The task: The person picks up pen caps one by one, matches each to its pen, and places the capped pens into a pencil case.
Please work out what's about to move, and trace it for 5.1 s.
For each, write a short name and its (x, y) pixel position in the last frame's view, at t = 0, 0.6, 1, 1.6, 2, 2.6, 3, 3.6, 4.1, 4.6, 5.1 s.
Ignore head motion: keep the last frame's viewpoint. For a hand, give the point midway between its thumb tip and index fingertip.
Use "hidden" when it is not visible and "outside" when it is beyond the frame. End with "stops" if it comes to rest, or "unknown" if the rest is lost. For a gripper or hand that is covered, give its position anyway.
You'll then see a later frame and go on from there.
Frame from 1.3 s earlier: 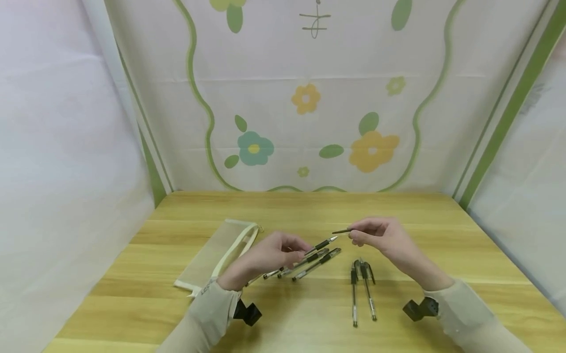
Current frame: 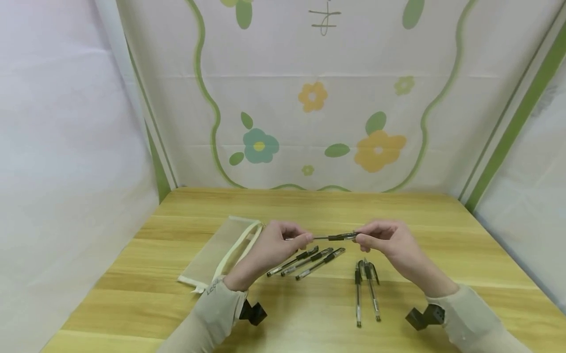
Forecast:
clear gel pen with black grip: (324, 237) (316, 239) (308, 256) (337, 262) (338, 270) (346, 279) stops
clear pen cap with black clip: (350, 235) (346, 240) (351, 246) (356, 249) (350, 251) (356, 259) stops
clear gel pen with black grip: (358, 295) (358, 295) (358, 295) (358, 295) (358, 295) (358, 295) (358, 295) (358, 293) (358, 293) (349, 290) (346, 290)
left hand: (312, 243) (315, 245) (325, 259) (327, 285) (328, 296) (349, 291) (362, 296) (362, 287) (362, 291) (349, 298) (343, 296)
right hand: (358, 239) (354, 245) (365, 248) (364, 248) (354, 250) (371, 248) (381, 257) stops

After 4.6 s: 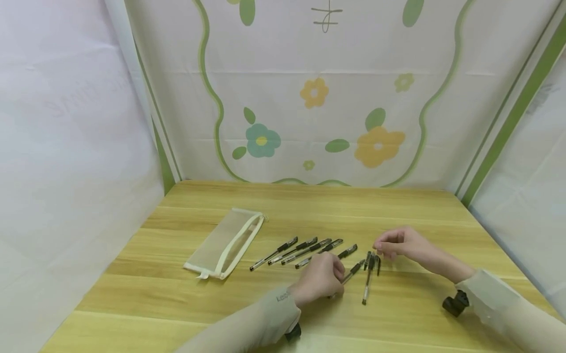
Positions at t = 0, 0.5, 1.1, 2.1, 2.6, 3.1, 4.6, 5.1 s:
clear gel pen with black grip: (346, 278) (342, 279) (339, 264) (324, 238) (324, 239) (324, 238) stops
clear pen cap with black clip: (367, 260) (367, 260) (367, 260) (367, 260) (365, 256) (362, 244) (368, 212) (367, 213)
left hand: (345, 286) (339, 284) (335, 269) (322, 243) (322, 243) (322, 243) (319, 239) (319, 239)
right hand: (380, 249) (380, 249) (379, 250) (370, 256) (369, 260) (371, 249) (381, 218) (379, 219)

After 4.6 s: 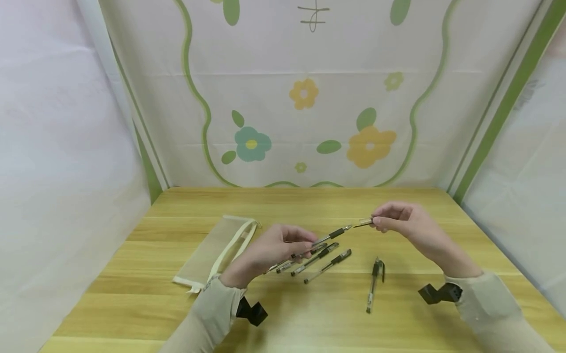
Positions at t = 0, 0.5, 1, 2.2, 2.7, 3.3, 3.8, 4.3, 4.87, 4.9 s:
clear gel pen with black grip: (320, 241) (320, 241) (322, 244) (325, 233) (326, 233) (327, 235) (326, 235) (326, 235) (335, 234) (335, 234)
clear pen cap with black clip: (365, 223) (364, 224) (359, 229) (357, 230) (359, 233) (359, 234) (358, 234) (357, 233) (363, 231) (363, 230)
left hand: (314, 247) (314, 246) (316, 249) (313, 238) (313, 234) (316, 236) (315, 237) (316, 237) (326, 240) (326, 241)
right hand: (376, 221) (375, 223) (370, 227) (369, 232) (370, 235) (371, 238) (370, 237) (369, 237) (373, 232) (373, 232)

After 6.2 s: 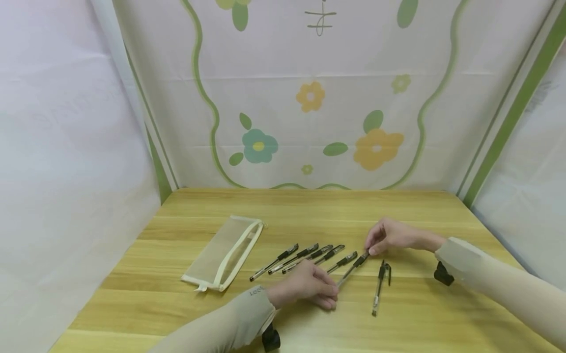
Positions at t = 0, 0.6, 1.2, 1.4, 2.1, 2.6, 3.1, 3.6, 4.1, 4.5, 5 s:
clear gel pen with black grip: (378, 287) (378, 287) (378, 287) (378, 287) (379, 288) (377, 288) (369, 286) (363, 282) (350, 255) (348, 241) (342, 237)
left hand: (339, 296) (335, 290) (356, 282) (366, 283) (378, 291) (370, 294) (361, 293) (357, 286) (344, 264) (338, 251) (334, 246)
right hand: (371, 254) (372, 254) (394, 243) (401, 247) (409, 258) (409, 257) (411, 259) (413, 262) (404, 271) (396, 274) (400, 265)

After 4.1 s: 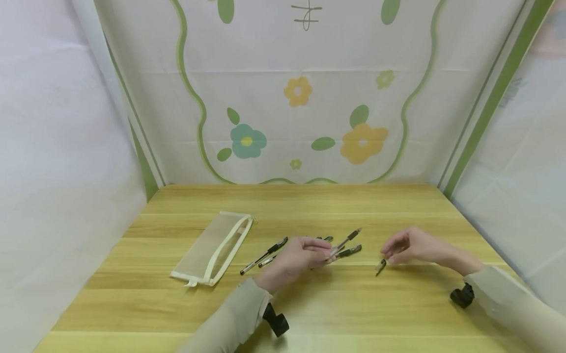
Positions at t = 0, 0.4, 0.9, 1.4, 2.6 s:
clear gel pen with black grip: (339, 246) (337, 233) (331, 229) (323, 218) (324, 220)
clear pen cap with black clip: (382, 267) (381, 265) (379, 253) (376, 214) (364, 208)
left hand: (332, 255) (327, 243) (323, 238) (310, 228) (303, 227)
right hand: (389, 260) (383, 263) (386, 254) (387, 214) (377, 208)

